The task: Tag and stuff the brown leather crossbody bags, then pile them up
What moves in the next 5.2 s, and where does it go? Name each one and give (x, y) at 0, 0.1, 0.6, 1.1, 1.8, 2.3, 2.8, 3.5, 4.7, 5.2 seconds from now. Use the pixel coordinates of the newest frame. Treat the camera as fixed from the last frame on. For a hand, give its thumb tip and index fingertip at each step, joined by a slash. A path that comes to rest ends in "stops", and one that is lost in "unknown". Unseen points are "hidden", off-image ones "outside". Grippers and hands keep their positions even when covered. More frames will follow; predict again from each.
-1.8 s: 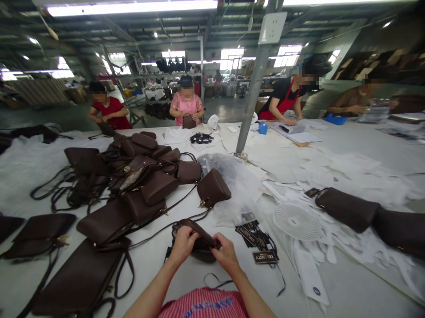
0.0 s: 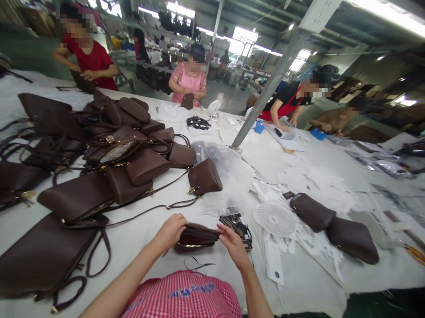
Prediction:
brown leather crossbody bag: (196, 237) (195, 236) (191, 240) (192, 238) (196, 237) (200, 239) (202, 239) (202, 239) (216, 229) (213, 226)
left hand: (184, 225)/(188, 229) (183, 224)/(185, 227) (172, 236)/(179, 235) (176, 227)/(179, 229) (164, 235)/(168, 232) (169, 240)/(174, 231) (174, 240)/(180, 230) (180, 233)/(180, 229) (192, 241)/(196, 231) (193, 244)/(198, 227)
right hand: (219, 235)/(217, 226) (218, 234)/(217, 225) (207, 236)/(204, 228) (188, 231)/(187, 232) (179, 231)/(176, 223) (179, 238)/(175, 231) (185, 233)/(182, 226) (185, 229)/(179, 221) (198, 235)/(197, 244) (190, 236)/(186, 242)

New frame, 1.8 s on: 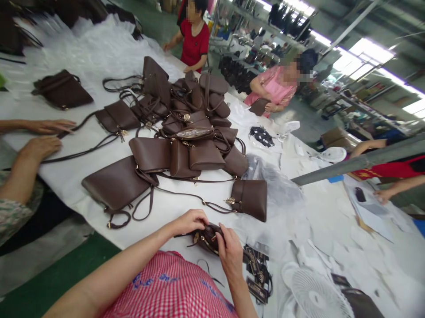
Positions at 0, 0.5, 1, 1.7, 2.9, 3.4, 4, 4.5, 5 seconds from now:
brown leather crossbody bag: (209, 238) (212, 242) (213, 244) (213, 243) (230, 245) (229, 240) (233, 249) (291, 241) (358, 232)
left hand: (204, 229)/(209, 228) (207, 235)/(213, 231) (210, 239)/(217, 233) (218, 236)/(219, 233) (224, 251)/(231, 245) (225, 255)/(235, 242) (242, 264)/(253, 240) (225, 228)/(222, 222) (233, 196)/(231, 197)
right hand: (219, 235)/(217, 225) (217, 241)/(214, 231) (223, 241)/(220, 231) (224, 237)/(221, 224) (235, 252)/(229, 258) (229, 248)/(221, 250) (311, 313)/(307, 296) outside (266, 207)/(266, 202)

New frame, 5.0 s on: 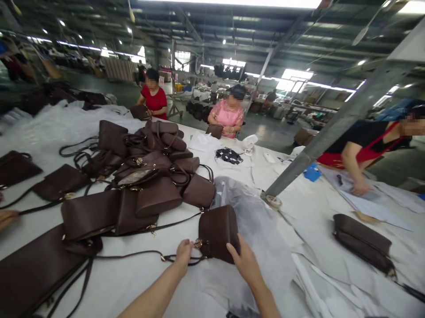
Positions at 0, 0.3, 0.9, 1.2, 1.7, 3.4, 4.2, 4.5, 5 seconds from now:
brown leather crossbody bag: (218, 233) (214, 235) (180, 312) outside (181, 312) outside outside outside outside
left hand: (198, 240)/(197, 241) (204, 226)/(204, 225) outside (156, 317)/outside outside outside (142, 294)/(151, 284) (144, 295)/(154, 280) (155, 288)/(158, 287)
right hand: (231, 245)/(234, 236) (225, 240)/(226, 232) outside outside outside unknown

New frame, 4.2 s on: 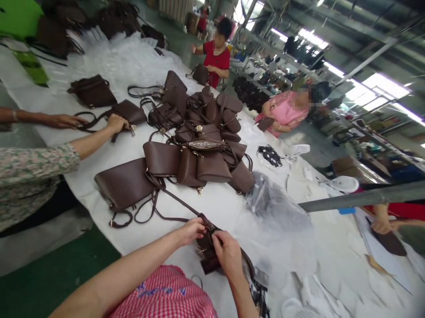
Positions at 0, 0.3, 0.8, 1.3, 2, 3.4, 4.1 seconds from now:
brown leather crossbody bag: (216, 249) (219, 252) (219, 254) (220, 252) (222, 250) (225, 245) (223, 249)
black hang tag: (210, 265) (217, 273) (215, 263) (223, 271) (226, 270) hidden hidden
left hand: (207, 231)/(210, 227) (207, 232)/(212, 226) (210, 230)/(213, 231) (201, 226)/(203, 229) (206, 225)/(207, 224) (209, 221)/(205, 219) (205, 223)/(204, 222)
right hand: (215, 235)/(212, 238) (216, 231)/(216, 236) (216, 227)/(215, 231) (211, 229)/(206, 228) (211, 225)/(206, 226) (209, 220)/(209, 220) (212, 223)/(208, 225)

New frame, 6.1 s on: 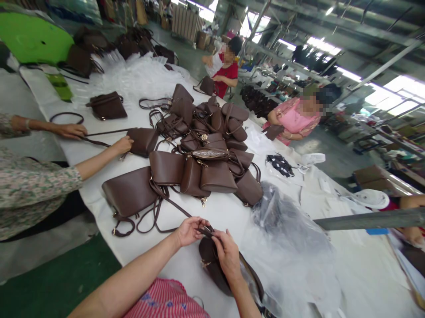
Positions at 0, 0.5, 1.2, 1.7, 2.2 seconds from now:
brown leather crossbody bag: (227, 267) (227, 272) (231, 274) (233, 278) (225, 273)
left hand: (201, 220)/(203, 224) (199, 227)/(199, 222) (198, 219)/(199, 221) (188, 231)/(194, 232) (200, 249)/(212, 241)
right hand: (215, 239)/(212, 239) (212, 230)/(209, 232) (212, 234)/(206, 231) (214, 248)/(212, 236) (226, 267)/(226, 259)

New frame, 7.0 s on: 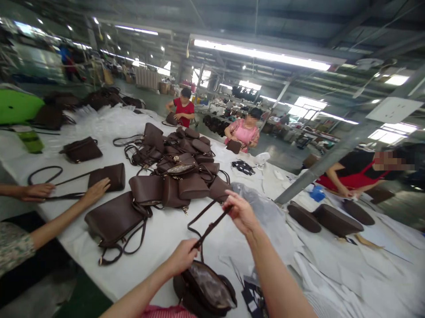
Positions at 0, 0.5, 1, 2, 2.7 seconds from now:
brown leather crossbody bag: (205, 290) (201, 276) (213, 275) (203, 273) (203, 277)
left hand: (196, 253)/(200, 254) (186, 244)/(188, 240) (208, 254)/(209, 253) (174, 210)/(175, 219) (212, 241)/(208, 245)

